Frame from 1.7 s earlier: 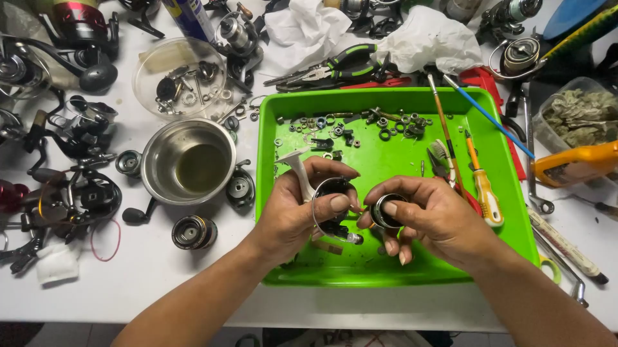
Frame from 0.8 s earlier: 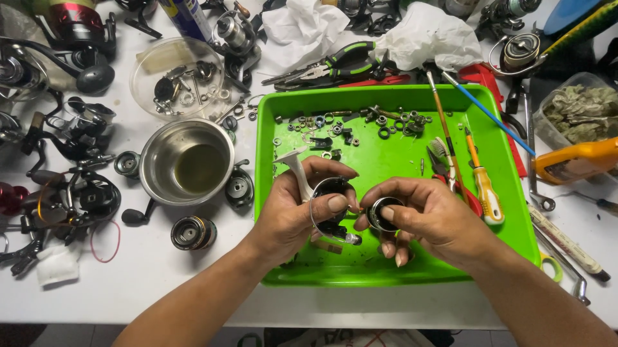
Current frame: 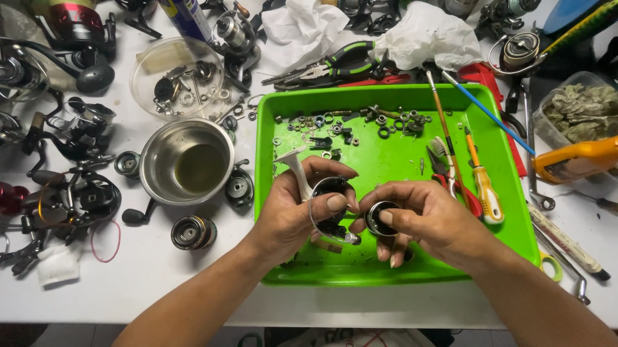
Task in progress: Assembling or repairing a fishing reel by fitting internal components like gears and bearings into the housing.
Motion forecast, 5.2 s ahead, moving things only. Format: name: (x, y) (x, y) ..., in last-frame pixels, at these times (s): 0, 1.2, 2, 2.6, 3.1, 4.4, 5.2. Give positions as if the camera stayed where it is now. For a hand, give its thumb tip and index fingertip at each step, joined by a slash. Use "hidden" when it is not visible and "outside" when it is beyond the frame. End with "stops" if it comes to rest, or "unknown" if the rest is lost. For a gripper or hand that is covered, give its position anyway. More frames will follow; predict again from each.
white spinning reel body: (323, 200) (321, 198) (322, 203) (317, 203) (316, 204) (321, 204) (315, 191)
black and silver reel spool: (382, 218) (380, 186) (381, 207) (380, 209) (377, 212) (377, 213) (382, 188)
left hand: (339, 201)/(349, 176) (360, 207)/(348, 178) (362, 222)/(368, 193) (358, 220)/(367, 196) (358, 221)/(365, 200) (360, 222)/(366, 205) (338, 206)/(345, 155)
right hand: (380, 217)/(359, 209) (395, 184)/(383, 177) (386, 227)/(395, 201) (373, 236)/(385, 195) (373, 244)/(382, 201) (364, 247)/(385, 201) (371, 210)/(377, 168)

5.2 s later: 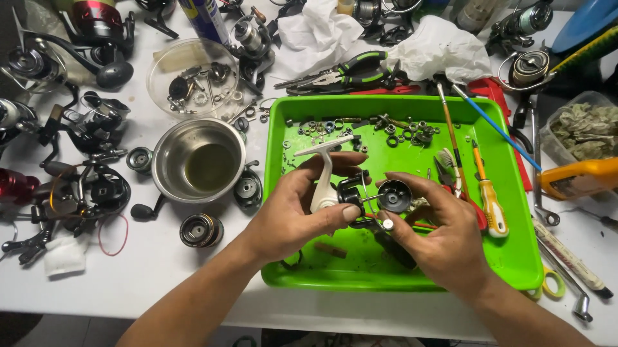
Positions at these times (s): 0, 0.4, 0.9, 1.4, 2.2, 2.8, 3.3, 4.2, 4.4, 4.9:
white spinning reel body: (330, 195) (331, 197) (333, 206) (330, 206) (323, 194) (325, 195) (325, 195) (301, 156) (293, 156) (270, 157)
black and silver reel spool: (394, 196) (394, 200) (403, 208) (405, 225) (412, 234) (424, 250) (425, 256) (422, 184) (411, 169) (399, 166)
left hand: (354, 211)/(360, 161) (357, 216)/(362, 175) (360, 232)/(370, 188) (351, 233)/(365, 188) (340, 211)/(360, 176) (343, 214)/(360, 178) (343, 216)/(361, 179) (296, 158)/(300, 119) (283, 148)/(295, 120) (263, 137)/(280, 124)
right hand: (382, 216)/(390, 175) (384, 218)/(385, 179) (398, 230)/(385, 193) (411, 246)/(380, 214) (432, 248)/(385, 234) (453, 265)/(400, 252) (453, 273)/(402, 257) (408, 205)/(402, 169) (401, 189)/(411, 158) (392, 183)/(399, 147)

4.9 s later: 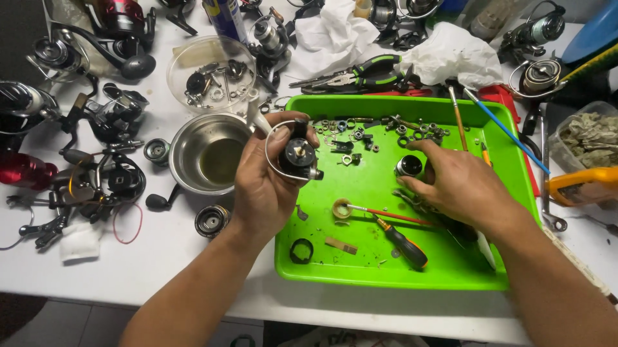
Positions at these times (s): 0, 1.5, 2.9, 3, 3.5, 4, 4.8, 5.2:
white spinning reel body: (290, 152) (323, 171) (304, 161) (304, 159) (320, 159) (327, 164) (358, 197) (359, 199)
small thin washer: (396, 254) hidden (478, 138) (493, 133) (506, 128) (488, 145) (400, 197) (396, 199)
thin red paintbrush: (391, 215) (387, 215) (400, 204) stops
black and orange screwdriver: (403, 244) (398, 231) (418, 223) stops
left hand: (284, 132)/(300, 120) (326, 154)/(335, 145) (301, 139)/(312, 134) (299, 137)/(309, 134) (322, 161)/(325, 133) (335, 168)/(337, 144) (378, 216)/(381, 179) (380, 216)/(382, 178)
right hand: (402, 184)/(411, 150) (410, 248)/(410, 244) (485, 139)/(492, 143) (499, 130)/(505, 133) (511, 125)/(516, 127) (504, 136)/(515, 144) (414, 196)/(416, 191) (409, 206)/(414, 202)

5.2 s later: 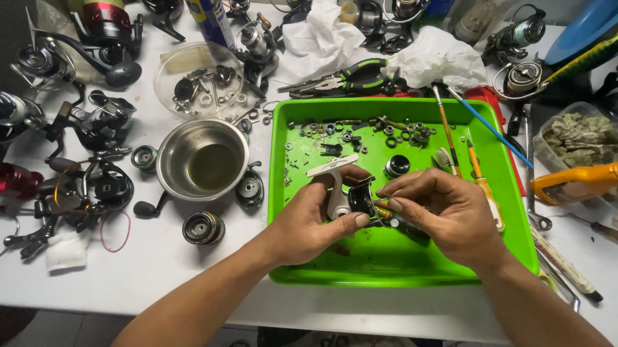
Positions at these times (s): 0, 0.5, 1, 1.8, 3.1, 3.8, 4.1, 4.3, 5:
white spinning reel body: (345, 200) (331, 184) (332, 183) (278, 139) (303, 154) (301, 152) (319, 169) (331, 176) (314, 155)
left hand: (365, 217)/(368, 180) (346, 200)/(350, 162) (345, 204)/(344, 158) (279, 143)/(277, 113) (310, 161)/(306, 129) (298, 146)/(304, 124) (333, 183)/(313, 127) (334, 195)/(323, 139) (319, 160)/(312, 144)
right hand: (394, 207)/(399, 202) (412, 181)/(416, 166) (404, 176)/(401, 155) (403, 184)/(403, 157) (384, 190)/(385, 187) (383, 158)/(383, 137) (367, 163)/(352, 144) (368, 171)/(351, 148) (368, 179)/(361, 152)

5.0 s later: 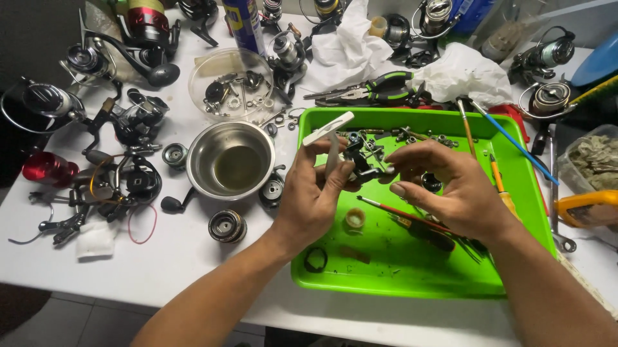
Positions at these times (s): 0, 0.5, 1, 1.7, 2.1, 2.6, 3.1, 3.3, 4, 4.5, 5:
white spinning reel body: (343, 162) (349, 175) (331, 165) (299, 157) (16, 139) outside (263, 157) (349, 142) (412, 160) (402, 157) (400, 161)
reel crank handle with black knob: (176, 203) (176, 203) (176, 203) (176, 203) (215, 186) (281, 157) (382, 112) (467, 134) (537, 185) (463, 213) (465, 202)
left hand: (349, 166)/(341, 151) (349, 166)/(355, 157) (323, 147)/(332, 143) (265, 129)/(291, 124) outside/(29, 112) outside (236, 140)/(276, 142) (351, 143)/(372, 150) (417, 178)/(379, 104) (406, 177)/(395, 147) (410, 177)/(420, 159)
right hand: (394, 188)/(388, 162) (393, 202)/(401, 160) (426, 143)/(422, 160) (365, 174)/(362, 160) (186, 186)/(190, 184) (165, 185)/(170, 185) (367, 136)/(379, 114) (453, 161)/(457, 135) (532, 178)/(549, 177) (452, 208)/(466, 206) (453, 200)/(467, 196)

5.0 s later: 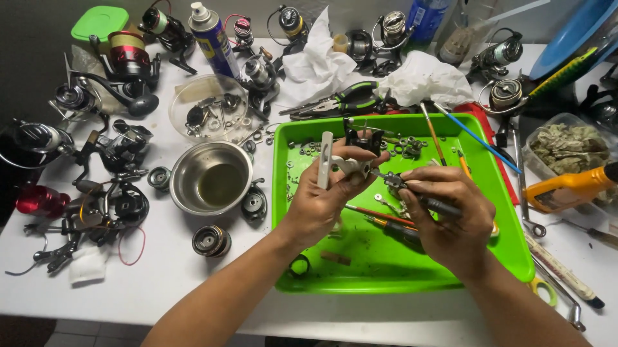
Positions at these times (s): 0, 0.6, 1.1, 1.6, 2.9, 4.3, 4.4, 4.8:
white spinning reel body: (351, 162) (355, 163) (359, 163) (361, 171) (333, 165) (335, 177) stops
reel crank handle with black knob: (417, 195) (419, 188) (416, 190) (410, 188) (413, 179) (397, 199) (396, 198) (407, 196)
left hand: (362, 176)/(369, 159) (365, 188)/(382, 163) (369, 188)/(386, 156) (368, 194)/(380, 160) (356, 178)/(331, 119) (376, 193)/(362, 149) (376, 192)/(362, 148) (369, 184)/(363, 147)
right hand: (404, 193)/(414, 189) (402, 191)/(413, 184) (399, 191)/(410, 184) (394, 192)/(404, 174) (405, 180)/(406, 177) (387, 200)/(390, 199) (387, 201)/(390, 201) (405, 193)/(400, 217)

